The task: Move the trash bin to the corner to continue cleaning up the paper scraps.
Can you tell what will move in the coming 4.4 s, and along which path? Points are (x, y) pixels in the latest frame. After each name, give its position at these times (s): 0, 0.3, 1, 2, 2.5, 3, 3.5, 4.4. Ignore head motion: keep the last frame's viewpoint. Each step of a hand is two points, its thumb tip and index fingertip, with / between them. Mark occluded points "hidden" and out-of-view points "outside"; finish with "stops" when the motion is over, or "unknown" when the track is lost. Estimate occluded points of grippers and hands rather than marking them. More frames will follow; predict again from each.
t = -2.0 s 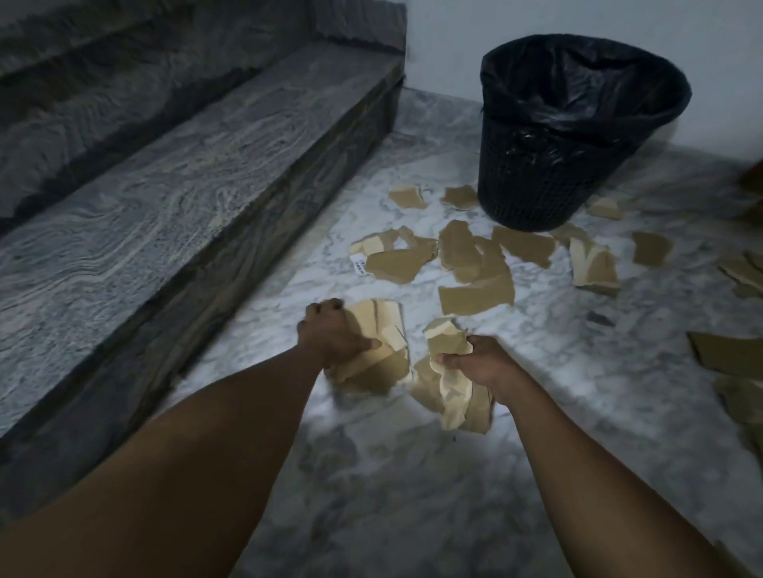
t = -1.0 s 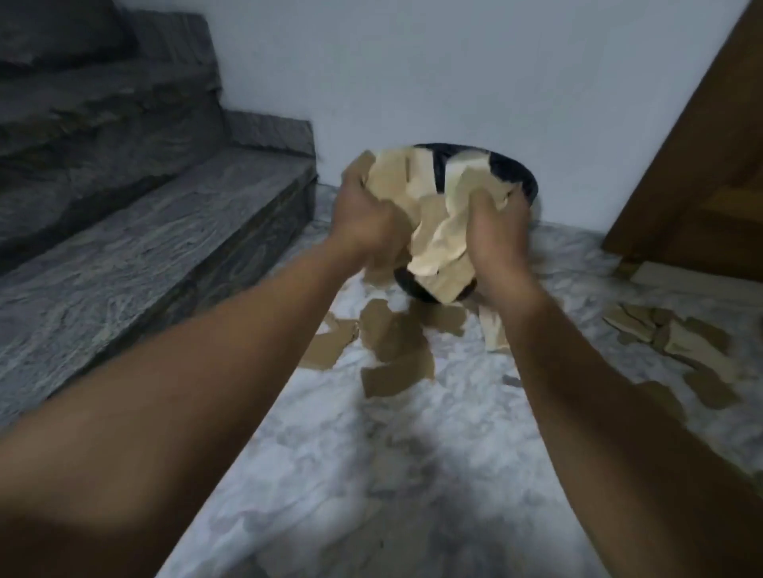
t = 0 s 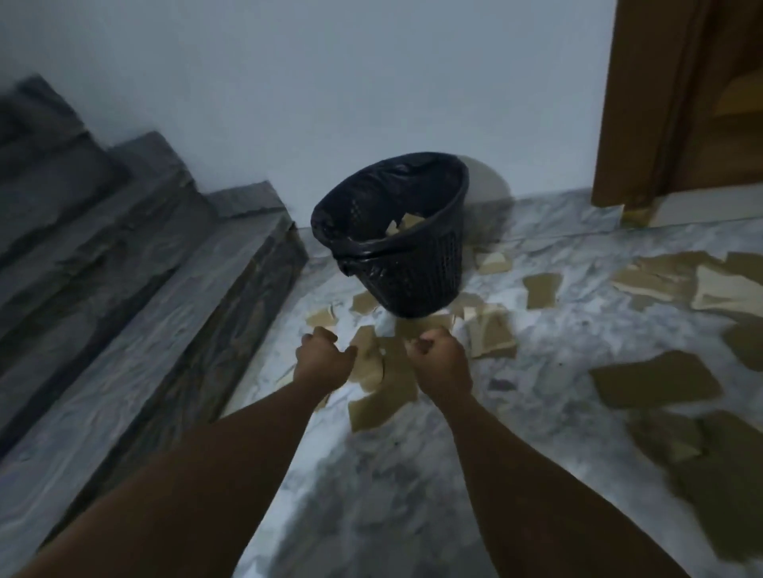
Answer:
bunch of brown cardboard scraps: (311, 383) (311, 383) (311, 383) (318, 380) (330, 386) (335, 398) (322, 383) (319, 400)
long brown cardboard scrap: (384, 400) (384, 400) (405, 391) (397, 373) (398, 382) (394, 369) (362, 342) (346, 381)
left hand: (356, 345)/(333, 339) (341, 381)/(319, 374) (400, 354)/(384, 348) (316, 376)/(305, 365) (326, 396)/(325, 375) (325, 412)/(326, 383) (312, 384)/(312, 374) (314, 396)/(310, 386)
right hand: (415, 342)/(419, 342) (397, 394)/(405, 386) (392, 392)/(433, 385) (407, 371)/(425, 375) (406, 401)/(431, 384) (394, 386)/(419, 381) (364, 347)/(379, 360) (331, 384)/(362, 368)

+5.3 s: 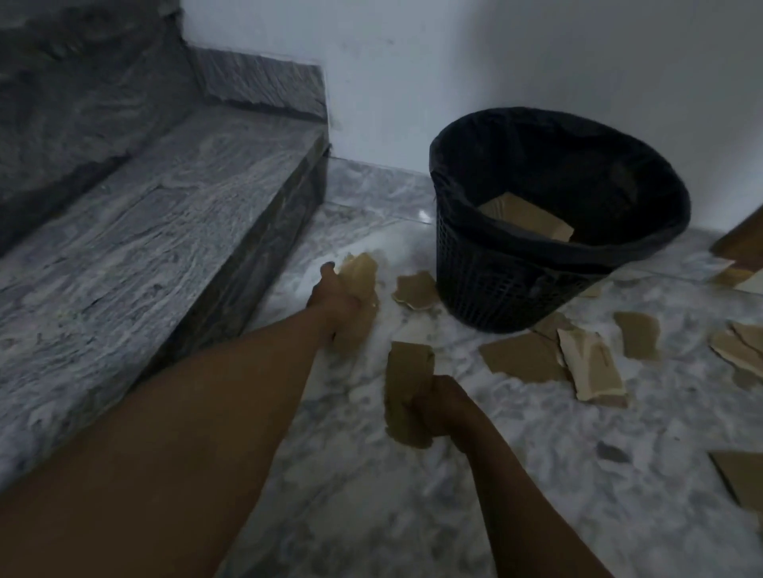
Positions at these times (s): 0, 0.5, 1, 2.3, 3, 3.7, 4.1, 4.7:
black trash bin with liner: (539, 218) (539, 218) (539, 218) (521, 236) (420, 224) (384, 216) stops
bunch of brown cardboard scraps: (355, 304) (355, 334) (354, 366) hidden hidden hidden hidden hidden
bundle of brown cardboard scraps: (522, 358) (522, 358) (522, 358) (522, 358) (522, 358) (536, 356) (544, 355) (537, 365)
pale-topped stack of cardboard scraps: (591, 364) (591, 364) (591, 364) (591, 364) (591, 364) (595, 369) (578, 362) (595, 385)

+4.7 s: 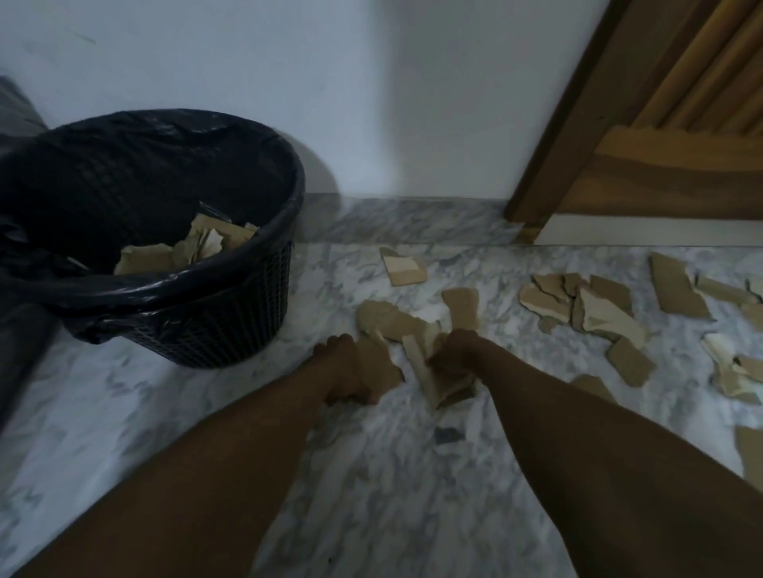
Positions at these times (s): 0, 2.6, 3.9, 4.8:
bundle of brown cardboard scraps: (374, 367) (563, 415) (591, 472) (583, 463)
pale-topped stack of cardboard scraps: (434, 367) (684, 468) (667, 510) (721, 523)
left hand: (384, 397)/(349, 351) (570, 397)/(538, 325) (595, 510)/(568, 473) (590, 475)/(560, 449)
right hand: (428, 344)/(447, 335) (666, 445)/(684, 462) (641, 483)/(644, 462) (702, 493)/(747, 484)

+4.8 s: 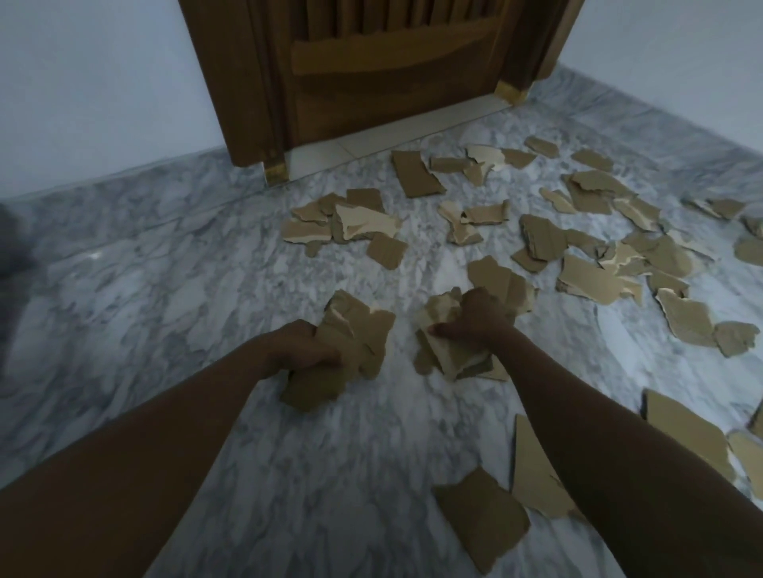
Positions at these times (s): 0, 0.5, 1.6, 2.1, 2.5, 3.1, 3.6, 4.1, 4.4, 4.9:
bundle of brown cardboard scraps: (337, 350) (358, 361) (355, 383) (364, 410) (496, 519) (434, 482) (480, 472) (568, 494) (573, 468) (582, 465)
pale-topped stack of cardboard scraps: (453, 337) (462, 338) (429, 343) (447, 388) (555, 389) (564, 466) (644, 452) (721, 450) (680, 432) (729, 432)
left hand: (344, 356)/(329, 348) (367, 357)/(363, 346) (360, 373)/(352, 364) (387, 400)/(372, 386) (512, 537)/(473, 467) (436, 495)/(425, 446) (495, 490)/(471, 419) (581, 507)/(559, 445) (573, 474)/(563, 412) (578, 475)/(564, 416)
right hand: (430, 324)/(464, 301) (438, 327)/(468, 314) (403, 338)/(432, 313) (417, 384)/(451, 347) (525, 375)/(553, 371) (539, 449)/(565, 449) (622, 427)/(659, 415) (707, 420)/(729, 434) (668, 411)/(704, 413) (720, 410)/(723, 419)

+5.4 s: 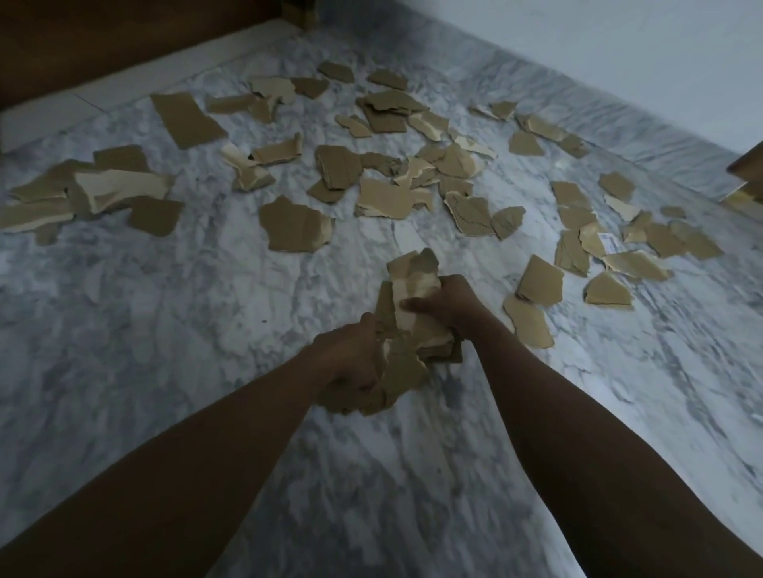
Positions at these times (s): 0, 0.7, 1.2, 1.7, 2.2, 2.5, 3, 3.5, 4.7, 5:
bundle of brown cardboard scraps: (377, 379) (422, 312) (421, 314) (405, 311) (398, 309) (336, 340) hidden hidden hidden hidden
pale-topped stack of cardboard scraps: (418, 310) (515, 320) (495, 321) (550, 288) (477, 296) (420, 332) outside hidden hidden hidden
left hand: (371, 379)/(369, 335) (430, 305)/(416, 284) (423, 324)/(398, 285) (415, 324)/(384, 282) (408, 309)/(376, 282) (331, 326)/(302, 314) unknown
right hand: (400, 301)/(422, 292) (502, 299)/(538, 316) (480, 301)/(509, 307) (537, 270)/(558, 286) (459, 278)/(492, 284) (401, 319)/(430, 316) outside unknown

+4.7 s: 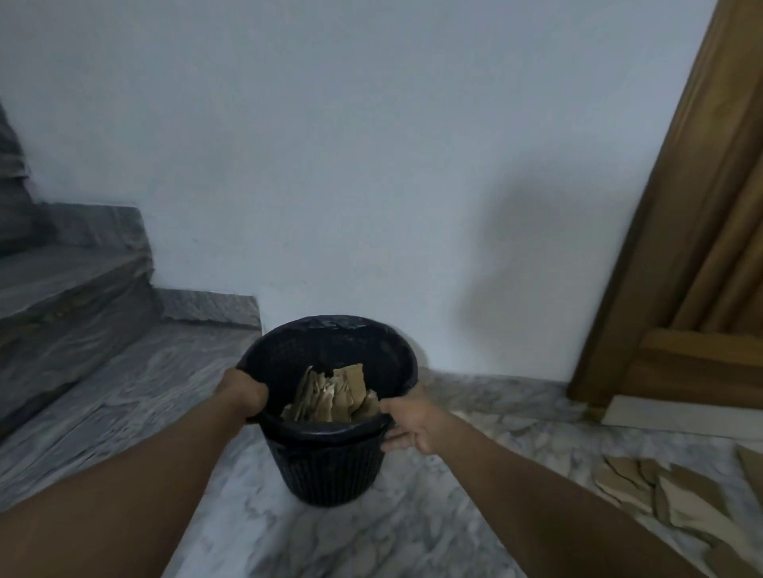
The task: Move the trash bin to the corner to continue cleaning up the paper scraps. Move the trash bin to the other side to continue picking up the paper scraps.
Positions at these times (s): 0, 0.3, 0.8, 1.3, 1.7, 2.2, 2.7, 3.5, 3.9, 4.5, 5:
black trash bin with liner: (328, 409) (382, 419) (606, 397) outside outside outside outside outside stops
left hand: (260, 393)/(246, 392) (323, 376)/(319, 374) (552, 363)/(532, 352) outside outside outside outside outside outside outside outside
right hand: (367, 406)/(371, 401) (446, 381)/(450, 385) (688, 388)/(685, 385) outside outside outside outside outside outside outside outside

